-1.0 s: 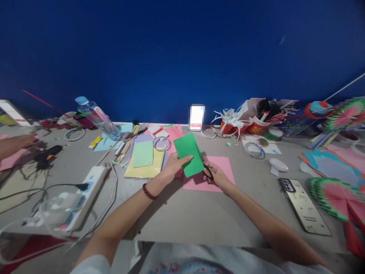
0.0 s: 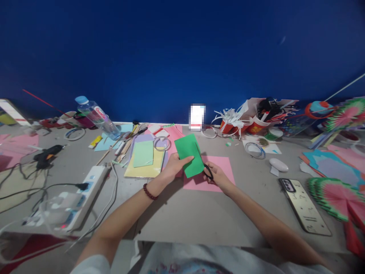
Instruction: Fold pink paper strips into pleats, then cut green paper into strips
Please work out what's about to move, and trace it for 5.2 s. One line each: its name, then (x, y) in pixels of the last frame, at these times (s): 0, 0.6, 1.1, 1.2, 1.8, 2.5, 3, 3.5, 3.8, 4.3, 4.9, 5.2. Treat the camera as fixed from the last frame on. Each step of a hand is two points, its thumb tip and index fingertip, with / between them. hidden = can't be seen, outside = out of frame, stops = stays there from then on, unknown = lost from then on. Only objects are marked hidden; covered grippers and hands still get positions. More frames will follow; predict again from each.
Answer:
green paper sheet: (189, 155) (190, 156) (190, 156) (190, 156) (189, 156) (193, 160) stops
left hand: (195, 157)/(193, 155) (196, 157)/(193, 155) (196, 157)/(193, 155) (196, 157)/(193, 155) (196, 158)/(193, 156) (200, 162)/(198, 160) stops

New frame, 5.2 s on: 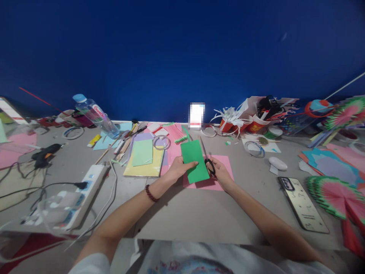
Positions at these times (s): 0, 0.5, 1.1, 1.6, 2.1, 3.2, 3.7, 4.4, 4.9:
green paper sheet: (194, 161) (179, 145) (174, 140) (177, 143) stops
black-handled scissors: (208, 164) (202, 165) stops
left hand: (200, 162)/(198, 161) (184, 146)/(182, 144) (179, 142)/(178, 140) (182, 144)/(180, 143) stops
right hand: (205, 162)/(208, 165) (201, 169)/(202, 170) (199, 173)/(201, 173) stops

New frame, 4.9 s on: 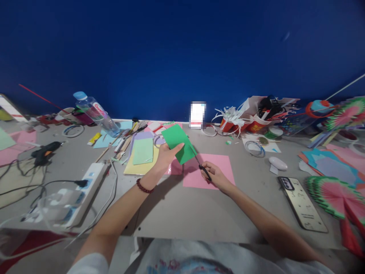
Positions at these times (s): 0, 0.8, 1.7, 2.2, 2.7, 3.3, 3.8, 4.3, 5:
green paper sheet: (179, 143) (179, 142) (178, 143) (178, 143) (180, 144) (185, 148) stops
left hand: (184, 144)/(182, 143) (184, 144)/(182, 143) (184, 144)/(181, 143) (183, 144)/(182, 143) (185, 145)/(184, 144) (192, 150)/(189, 149) stops

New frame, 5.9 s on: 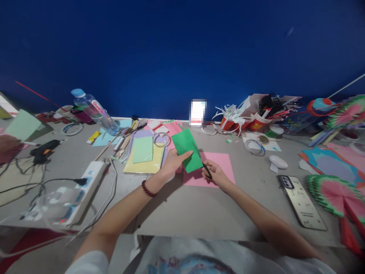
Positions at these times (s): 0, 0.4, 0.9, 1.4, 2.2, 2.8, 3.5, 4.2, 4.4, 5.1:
green paper sheet: (188, 151) (187, 151) (189, 152) (189, 152) (189, 152) (192, 156) (192, 156) (194, 159) (194, 160) (155, 128)
black-handled scissors: (204, 165) (204, 165) (204, 165) (205, 165) (204, 165) (206, 167) (206, 167) (207, 166) (206, 164) (211, 155)
left hand: (195, 152)/(192, 152) (195, 152)/(192, 152) (197, 154)/(194, 154) (196, 155)/(194, 155) (197, 154)/(193, 155) (199, 158)/(196, 159) (199, 158)/(196, 160) (201, 162)/(198, 162) (201, 162)/(199, 162) (163, 129)/(161, 129)
right hand: (200, 168)/(204, 168) (200, 168)/(204, 167) (201, 167)/(205, 167) (201, 167)/(205, 167) (200, 167)/(204, 168) (202, 166)/(204, 167) (201, 166)/(205, 167) (203, 165)/(205, 167) (203, 164)/(205, 166) (208, 158)/(210, 162)

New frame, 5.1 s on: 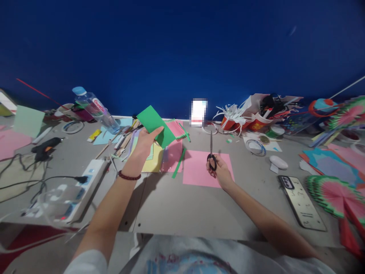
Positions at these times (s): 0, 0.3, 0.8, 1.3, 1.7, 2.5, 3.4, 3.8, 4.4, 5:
green paper sheet: (156, 126) (158, 126) (174, 137) (176, 138) (178, 139) stops
black-handled scissors: (212, 155) (211, 154) (204, 160) (200, 166) stops
left hand: (164, 128)/(162, 128) (166, 129)/(163, 129) (181, 139)/(178, 134) (183, 140)/(180, 136) (185, 142)/(182, 139) stops
right hand: (209, 158)/(211, 162) (208, 158)/(210, 161) (203, 164)/(204, 166) (198, 172)/(200, 172) stops

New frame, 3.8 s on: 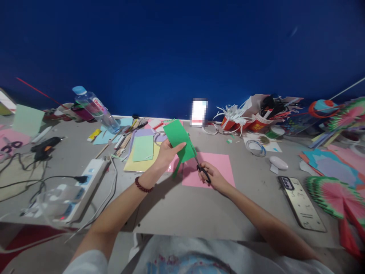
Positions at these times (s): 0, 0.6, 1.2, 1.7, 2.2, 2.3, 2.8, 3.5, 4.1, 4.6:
green paper sheet: (180, 141) (179, 140) (179, 140) (179, 140) (179, 140) (179, 140) (179, 141) (180, 142) (185, 148) (185, 148)
left hand: (187, 143)/(183, 140) (186, 143)/(183, 140) (186, 143)/(183, 139) (186, 143)/(182, 139) (186, 143)/(182, 139) (186, 143)/(182, 139) (186, 143)/(183, 139) (188, 145)/(184, 141) (193, 150)/(189, 147) (193, 150)/(190, 147)

